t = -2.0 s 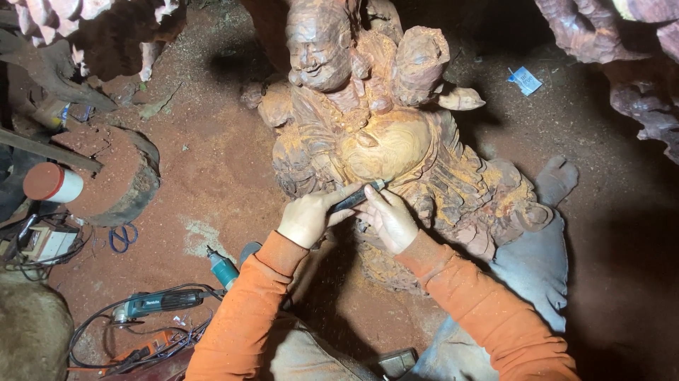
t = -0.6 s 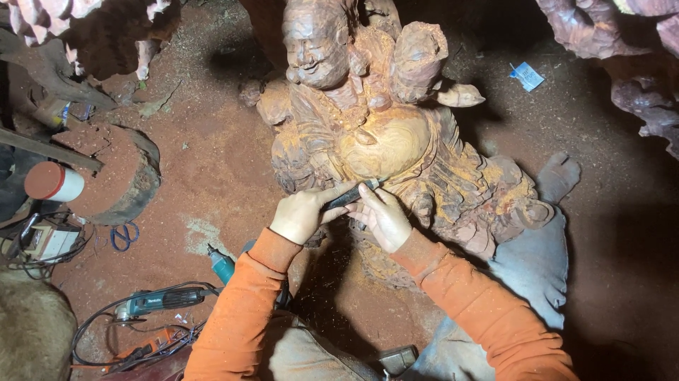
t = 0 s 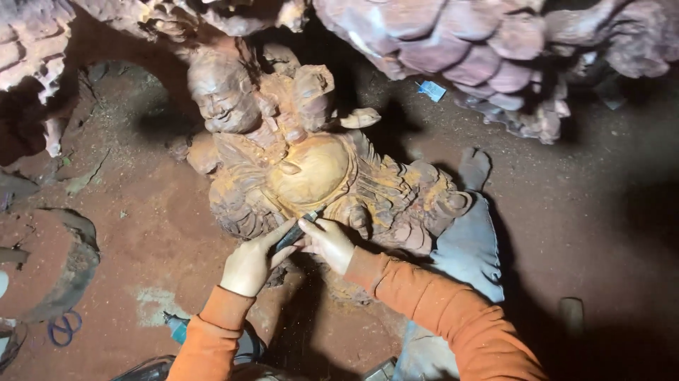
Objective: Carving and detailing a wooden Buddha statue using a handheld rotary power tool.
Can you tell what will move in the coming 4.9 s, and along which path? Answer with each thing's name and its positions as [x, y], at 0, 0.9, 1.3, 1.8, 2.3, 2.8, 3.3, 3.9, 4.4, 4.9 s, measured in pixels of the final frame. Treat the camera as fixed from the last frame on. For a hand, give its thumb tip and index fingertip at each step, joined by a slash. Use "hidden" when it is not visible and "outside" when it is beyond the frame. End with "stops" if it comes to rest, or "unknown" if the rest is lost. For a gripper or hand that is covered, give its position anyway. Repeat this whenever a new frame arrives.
black pen-style rotary carving tool: [291, 236] [290, 256] [304, 253] [317, 240] [317, 242] [317, 247] [311, 299] [312, 295] [311, 288] [303, 285]
left hand: [291, 250]/[293, 223] [300, 264]/[298, 231] [306, 264]/[302, 233] [316, 256]/[315, 227] [317, 256]/[313, 228] [317, 259]/[312, 232] [314, 313]/[301, 285] [312, 302]/[296, 275] [316, 291]/[297, 266] [300, 295]/[288, 268]
right hand: [298, 218]/[297, 225] [306, 230]/[303, 237] [304, 237]/[304, 244] [322, 223]/[319, 232] [322, 223]/[320, 235] [322, 228]/[320, 238] [307, 283]/[309, 293] [303, 278]/[312, 285] [302, 267]/[307, 272] [302, 264]/[305, 270]

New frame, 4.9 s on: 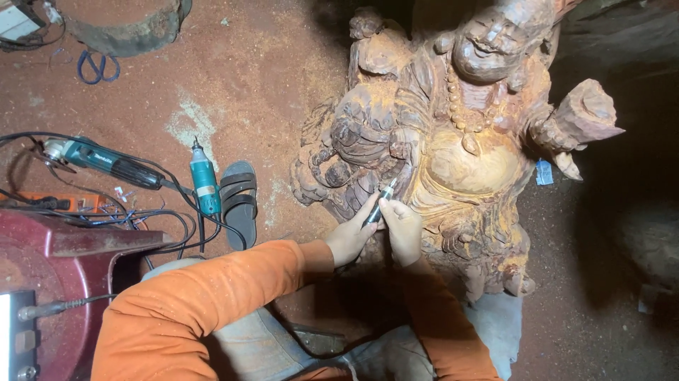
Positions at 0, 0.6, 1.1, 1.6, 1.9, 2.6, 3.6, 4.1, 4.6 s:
black pen-style rotary carving tool: [372, 217] [360, 196] [366, 183] [364, 181] [362, 185] [361, 186] [368, 221] [381, 230] [388, 225]
left hand: [373, 224]/[376, 194] [363, 207]/[379, 181] [364, 192]/[382, 177] [361, 190]/[381, 175] [356, 192]/[377, 179] [354, 194]/[374, 179] [373, 224]/[377, 199] [388, 221]/[388, 198] [393, 217]/[394, 192]
right hand: [384, 200]/[379, 207] [372, 193]/[366, 190] [380, 183]/[374, 175] [379, 180]/[372, 174] [375, 185]/[369, 178] [374, 186]/[369, 180] [374, 211]/[372, 210] [388, 207]/[383, 210] [397, 204]/[392, 207]

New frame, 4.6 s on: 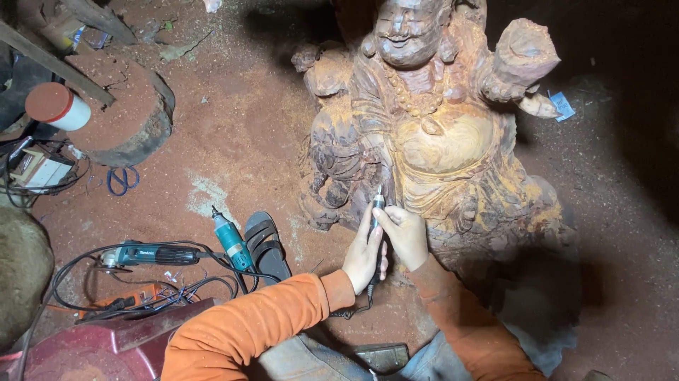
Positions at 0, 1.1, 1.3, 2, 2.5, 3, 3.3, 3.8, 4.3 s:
black pen-style rotary carving tool: [376, 235] [355, 254] [355, 252] [366, 252] [410, 246] [410, 239] [409, 232] [409, 240] [407, 239]
left hand: [375, 227]/[371, 202] [355, 262]/[346, 229] [355, 261]/[346, 230] [365, 263]/[354, 230] [396, 233]/[390, 212] [400, 225]/[392, 202] [397, 217]/[388, 194] [394, 222]/[386, 200] [394, 223]/[389, 202]
right hand: [377, 212]/[374, 217] [362, 230]/[361, 242] [361, 230]/[362, 244] [370, 230]/[372, 245] [394, 215]/[397, 225] [390, 209]/[395, 222] [394, 199]/[399, 213] [393, 203]/[402, 221] [393, 201]/[402, 224]

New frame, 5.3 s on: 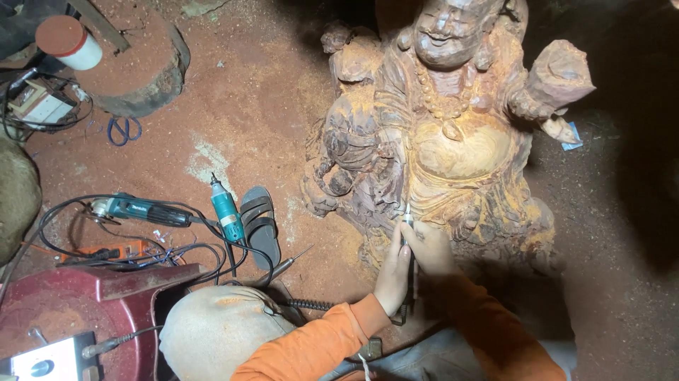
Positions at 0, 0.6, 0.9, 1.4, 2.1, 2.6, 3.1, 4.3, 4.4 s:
black pen-style rotary carving tool: [411, 254] [407, 246] [405, 247] [402, 250] [400, 252] [396, 254] [397, 253] [365, 218] [355, 210]
left hand: [406, 250]/[401, 219] [411, 249]/[394, 219] [409, 252]/[392, 224] [407, 254]/[388, 225] [404, 255]/[390, 225] [401, 257]/[389, 227] [402, 257]/[391, 228] [380, 228]/[381, 194] [365, 221]/[370, 190]
right hand: [405, 229]/[408, 241] [400, 217]/[404, 236] [399, 218]/[407, 239] [397, 223]/[407, 245] [396, 224]/[405, 247] [392, 229]/[403, 251] [396, 226]/[400, 248] [374, 206]/[368, 209] [367, 198]/[358, 199]

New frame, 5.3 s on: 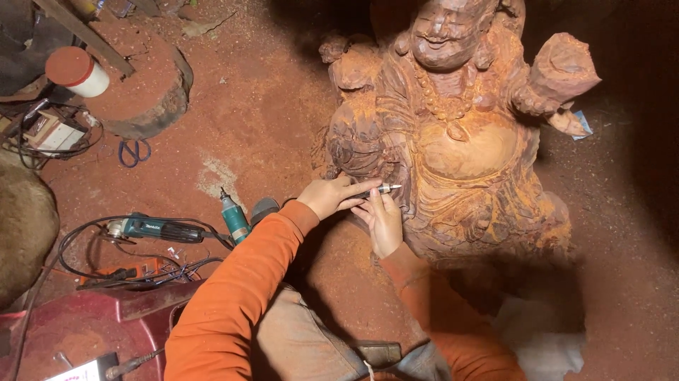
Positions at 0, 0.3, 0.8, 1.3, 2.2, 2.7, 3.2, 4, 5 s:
black pen-style rotary carving tool: [363, 194] [361, 194] [356, 212] [353, 221] [355, 223] [354, 226] [354, 230] [366, 229] [369, 230]
left hand: [360, 201]/[376, 185] [360, 203]/[375, 185] [356, 217]/[369, 201] [354, 230]/[366, 205] [359, 238]/[365, 205] [355, 238]/[361, 207] [353, 246]/[355, 211] [372, 241]/[373, 210] [370, 240]/[378, 215]
right hand: [375, 191]/[367, 187] [375, 190]/[366, 188] [373, 204]/[365, 211] [368, 213]/[357, 215] [371, 212]/[361, 216] [369, 213]/[356, 216] [367, 216]/[354, 217] [377, 215]/[365, 215] [380, 222]/[373, 214]

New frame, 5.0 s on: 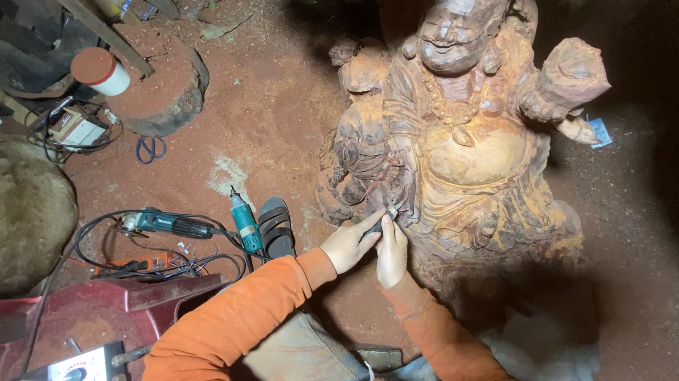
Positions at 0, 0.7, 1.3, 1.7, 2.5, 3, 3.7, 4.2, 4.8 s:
black pen-style rotary carving tool: [375, 226] [371, 226] [377, 221] [382, 220] [378, 225] [361, 242] [368, 239] stops
left hand: [375, 236]/[384, 210] [372, 230]/[379, 210] [378, 222]/[383, 198] [385, 215]/[389, 192] [382, 220]/[387, 198] [361, 250]/[368, 228] [372, 247]/[374, 221] [376, 246]/[379, 221] [375, 244]/[381, 218]
right hand: [387, 218]/[380, 211] [382, 213]/[375, 227] [384, 201]/[381, 222] [387, 200]/[387, 222] [387, 205]/[385, 225] [367, 231]/[362, 235] [373, 226]/[374, 232] stops

